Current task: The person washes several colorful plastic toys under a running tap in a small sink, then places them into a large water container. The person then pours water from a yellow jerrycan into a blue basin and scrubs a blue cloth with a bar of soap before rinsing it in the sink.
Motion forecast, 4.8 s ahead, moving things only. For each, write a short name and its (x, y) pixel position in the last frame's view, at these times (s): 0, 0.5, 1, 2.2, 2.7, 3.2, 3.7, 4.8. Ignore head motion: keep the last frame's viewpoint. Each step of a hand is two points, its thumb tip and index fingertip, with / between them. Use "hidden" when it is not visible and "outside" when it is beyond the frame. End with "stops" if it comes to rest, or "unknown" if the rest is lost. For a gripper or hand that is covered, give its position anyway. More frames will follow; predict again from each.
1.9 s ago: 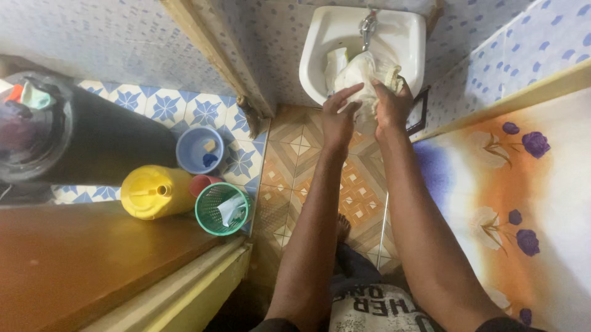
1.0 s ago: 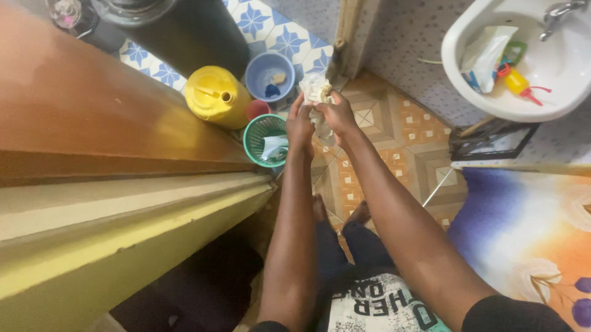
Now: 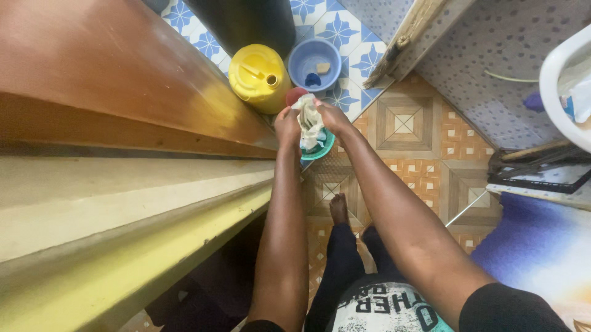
crumpled clear plastic bag: (309, 120) (316, 127) (323, 133) stops
white plastic packet: (581, 98) (581, 98) (581, 98) outside (575, 85) (590, 107) hidden (332, 118)
left hand: (297, 109)/(299, 106) (323, 93)/(327, 85) (489, 59)/(495, 50) outside outside outside (584, 78)/(581, 86) (335, 119)/(333, 112)
right hand: (317, 105)/(311, 103) (367, 77)/(354, 72) (555, 73)/(526, 52) outside outside outside (587, 110)/(577, 102) (352, 110)/(352, 106)

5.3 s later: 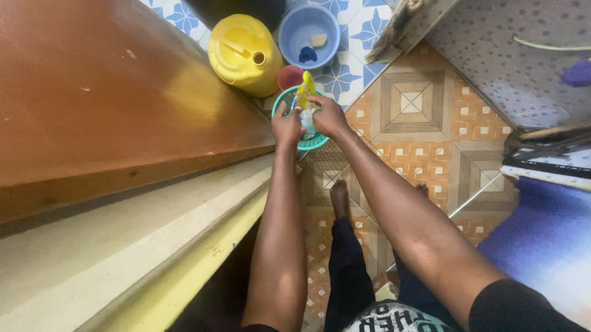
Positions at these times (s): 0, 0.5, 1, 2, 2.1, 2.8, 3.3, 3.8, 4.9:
white plastic packet: (304, 93) (283, 101) (315, 118) stops
left hand: (298, 110)/(285, 103) (290, 116)/(287, 111) (296, 102)/(298, 97) outside outside outside outside outside outside
right hand: (314, 111)/(311, 99) (317, 113)/(314, 109) (328, 95)/(321, 93) outside outside outside outside outside outside

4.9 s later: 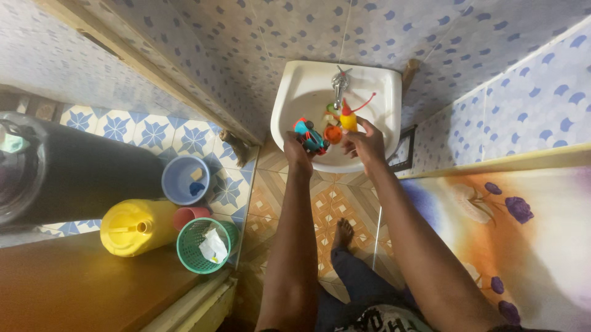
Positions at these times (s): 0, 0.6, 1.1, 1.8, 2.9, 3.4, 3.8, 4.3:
yellow squeeze bottle with red nozzle: (348, 120) (303, 130) (293, 134) (295, 136) stops
teal toy car: (310, 136) (316, 151) stops
green ENO sachet: (333, 109) (333, 109) (333, 109) (333, 109) (332, 124) (309, 123) stops
left hand: (291, 131)/(306, 125) (314, 126)/(309, 122) (307, 126)/(308, 129) stops
right hand: (345, 132)/(349, 119) (334, 141)/(328, 135) (332, 139)/(340, 113) (339, 134)/(340, 130) (334, 123)/(333, 118) (346, 132)/(343, 119) (330, 131)/(330, 134) (336, 147)/(344, 142)

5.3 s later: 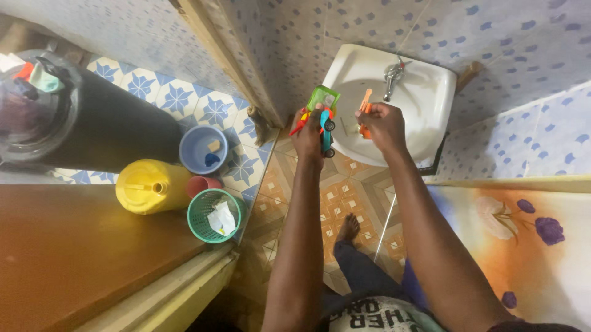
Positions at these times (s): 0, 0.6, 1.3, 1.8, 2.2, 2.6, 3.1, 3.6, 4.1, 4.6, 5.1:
yellow squeeze bottle with red nozzle: (304, 119) (96, 160) outside outside outside outside outside outside outside outside outside
teal toy car: (327, 132) (132, 161) outside outside outside outside outside outside outside outside outside
green ENO sachet: (323, 99) (104, 129) outside outside outside outside outside outside outside outside outside
round orange plastic piece: (366, 130) (158, 146) outside outside outside outside outside outside outside hidden hidden
orange clothes peg: (366, 101) (136, 114) outside outside outside outside outside hidden hidden hidden hidden
left hand: (318, 105)/(318, 107) (97, 140)/(104, 138) outside outside outside outside outside outside outside outside outside
right hand: (356, 112)/(359, 113) (130, 132)/(141, 135) outside outside outside outside outside outside outside outside outside

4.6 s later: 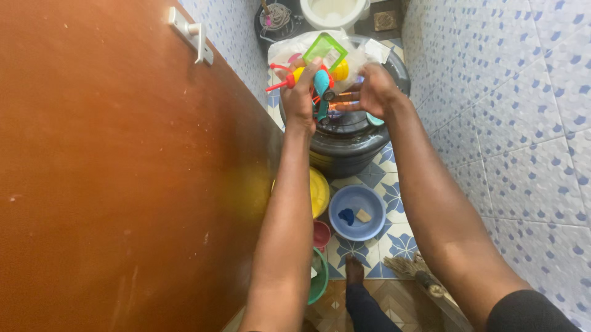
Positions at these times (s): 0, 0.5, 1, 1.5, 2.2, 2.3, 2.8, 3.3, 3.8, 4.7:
yellow squeeze bottle with red nozzle: (303, 76) (310, 110) (350, 128) (440, 200) outside hidden hidden hidden hidden hidden
teal toy car: (321, 92) (324, 126) (362, 149) (439, 221) outside outside hidden hidden hidden hidden
green ENO sachet: (325, 52) (327, 96) (374, 114) (497, 185) outside outside hidden hidden hidden hidden
white Rosy plastic bag: (307, 53) (337, 75) (392, 83) (392, 83) (392, 83) (392, 83) (392, 83) (392, 83) (392, 83) hidden
left hand: (314, 62)/(314, 62) (319, 100)/(318, 102) (366, 119)/(361, 121) (457, 185)/(455, 184) outside unknown
right hand: (358, 64)/(338, 70) (366, 98)/(365, 78) (399, 106)/(391, 104) (526, 191)/(508, 185) outside unknown

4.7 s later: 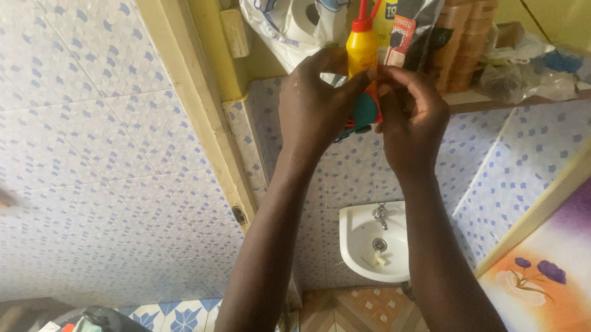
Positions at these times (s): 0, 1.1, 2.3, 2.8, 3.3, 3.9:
yellow squeeze bottle with red nozzle: (362, 53) (369, 49) (372, 38) (374, 22) stops
teal toy car: (361, 115) (362, 117) (365, 102) (383, 78) (373, 66) (367, 65)
left hand: (369, 74)/(344, 52) (361, 81)/(352, 75) (357, 58)/(354, 65) (396, 103)/(375, 54) (383, 88)/(357, 57) (375, 79)/(349, 67)
right hand: (384, 85)/(383, 68) (374, 92)/(375, 79) (374, 92)/(378, 76) (423, 69)/(429, 63) (397, 79)/(404, 57) (379, 86)/(398, 45)

